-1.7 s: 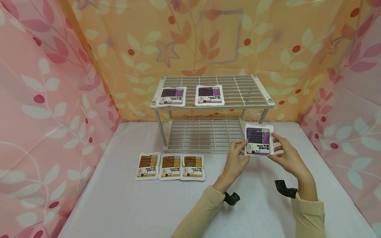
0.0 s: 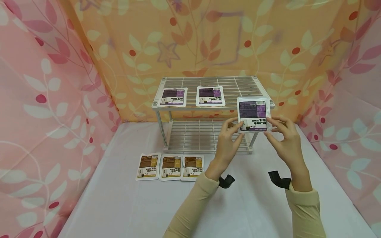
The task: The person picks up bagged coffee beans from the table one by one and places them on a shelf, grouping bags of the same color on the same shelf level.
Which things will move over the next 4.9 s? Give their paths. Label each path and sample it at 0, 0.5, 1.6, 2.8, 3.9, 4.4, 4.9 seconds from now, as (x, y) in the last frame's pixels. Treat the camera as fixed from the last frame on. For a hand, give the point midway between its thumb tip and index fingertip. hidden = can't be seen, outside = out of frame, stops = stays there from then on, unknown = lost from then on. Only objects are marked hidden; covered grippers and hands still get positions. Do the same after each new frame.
purple and white coffee bag: (254, 114) (253, 109) (250, 100) (250, 95) stops
left hand: (245, 128) (244, 124) (245, 111) (245, 104) (242, 113) (233, 122) (224, 131)
right hand: (267, 126) (265, 122) (265, 109) (263, 101) (258, 108) (250, 116) (241, 124)

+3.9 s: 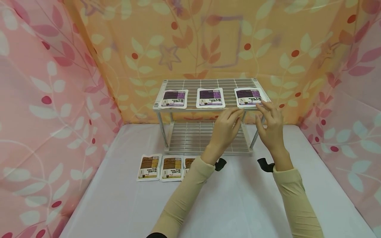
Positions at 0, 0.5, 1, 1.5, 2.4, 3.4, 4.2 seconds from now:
left hand: (242, 114) (232, 123) (224, 132) (217, 139) (203, 150) (190, 161) (188, 164)
right hand: (257, 110) (250, 117) (241, 125) (230, 134) (214, 149) (204, 165) (202, 168)

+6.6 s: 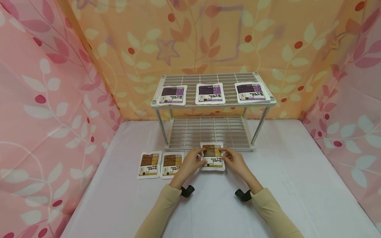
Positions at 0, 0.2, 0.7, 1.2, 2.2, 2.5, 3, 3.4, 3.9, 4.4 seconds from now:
yellow-brown and white coffee bag: (213, 156) (214, 155) (221, 149) (223, 145) (230, 140) (232, 139) (234, 138) (235, 137) stops
left hand: (206, 156) (208, 155) (214, 154) (216, 151) (225, 147) (227, 146) (229, 144) stops
right hand: (220, 154) (222, 153) (230, 148) (233, 146) (237, 147) (238, 146) (239, 143) (240, 142) (239, 142) (235, 141)

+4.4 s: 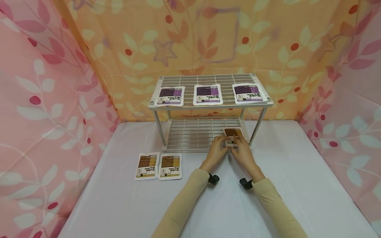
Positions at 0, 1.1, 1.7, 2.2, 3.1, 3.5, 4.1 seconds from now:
left hand: (228, 143) (215, 148) (208, 151) (201, 153) (184, 159) (176, 162) (174, 164)
right hand: (232, 142) (221, 145) (213, 149) (207, 153) (193, 160) (187, 163) (180, 167)

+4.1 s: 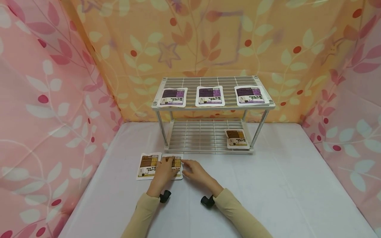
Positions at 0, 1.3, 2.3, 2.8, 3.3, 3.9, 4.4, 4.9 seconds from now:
yellow-brown and white coffee bag: (172, 167) (173, 167) (180, 165) (184, 163) (189, 159) (196, 155) (203, 151) (206, 146)
left hand: (175, 164) (177, 165) (179, 167) (181, 166) (188, 163) (196, 162) (201, 159) (203, 154)
right hand: (181, 167) (181, 168) (187, 167) (191, 167) (196, 165) (203, 162) (208, 160) (211, 155)

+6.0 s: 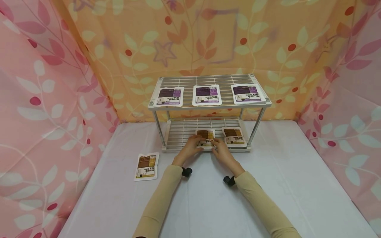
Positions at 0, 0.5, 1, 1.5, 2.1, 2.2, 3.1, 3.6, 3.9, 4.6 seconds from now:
left hand: (204, 144) (205, 144) (202, 145) (196, 149) (188, 153) (186, 154) (170, 160) (157, 162) (151, 163) (142, 166)
right hand: (211, 145) (210, 145) (205, 146) (198, 150) (191, 155) (189, 156) (179, 163) (172, 163) (169, 164) (160, 169)

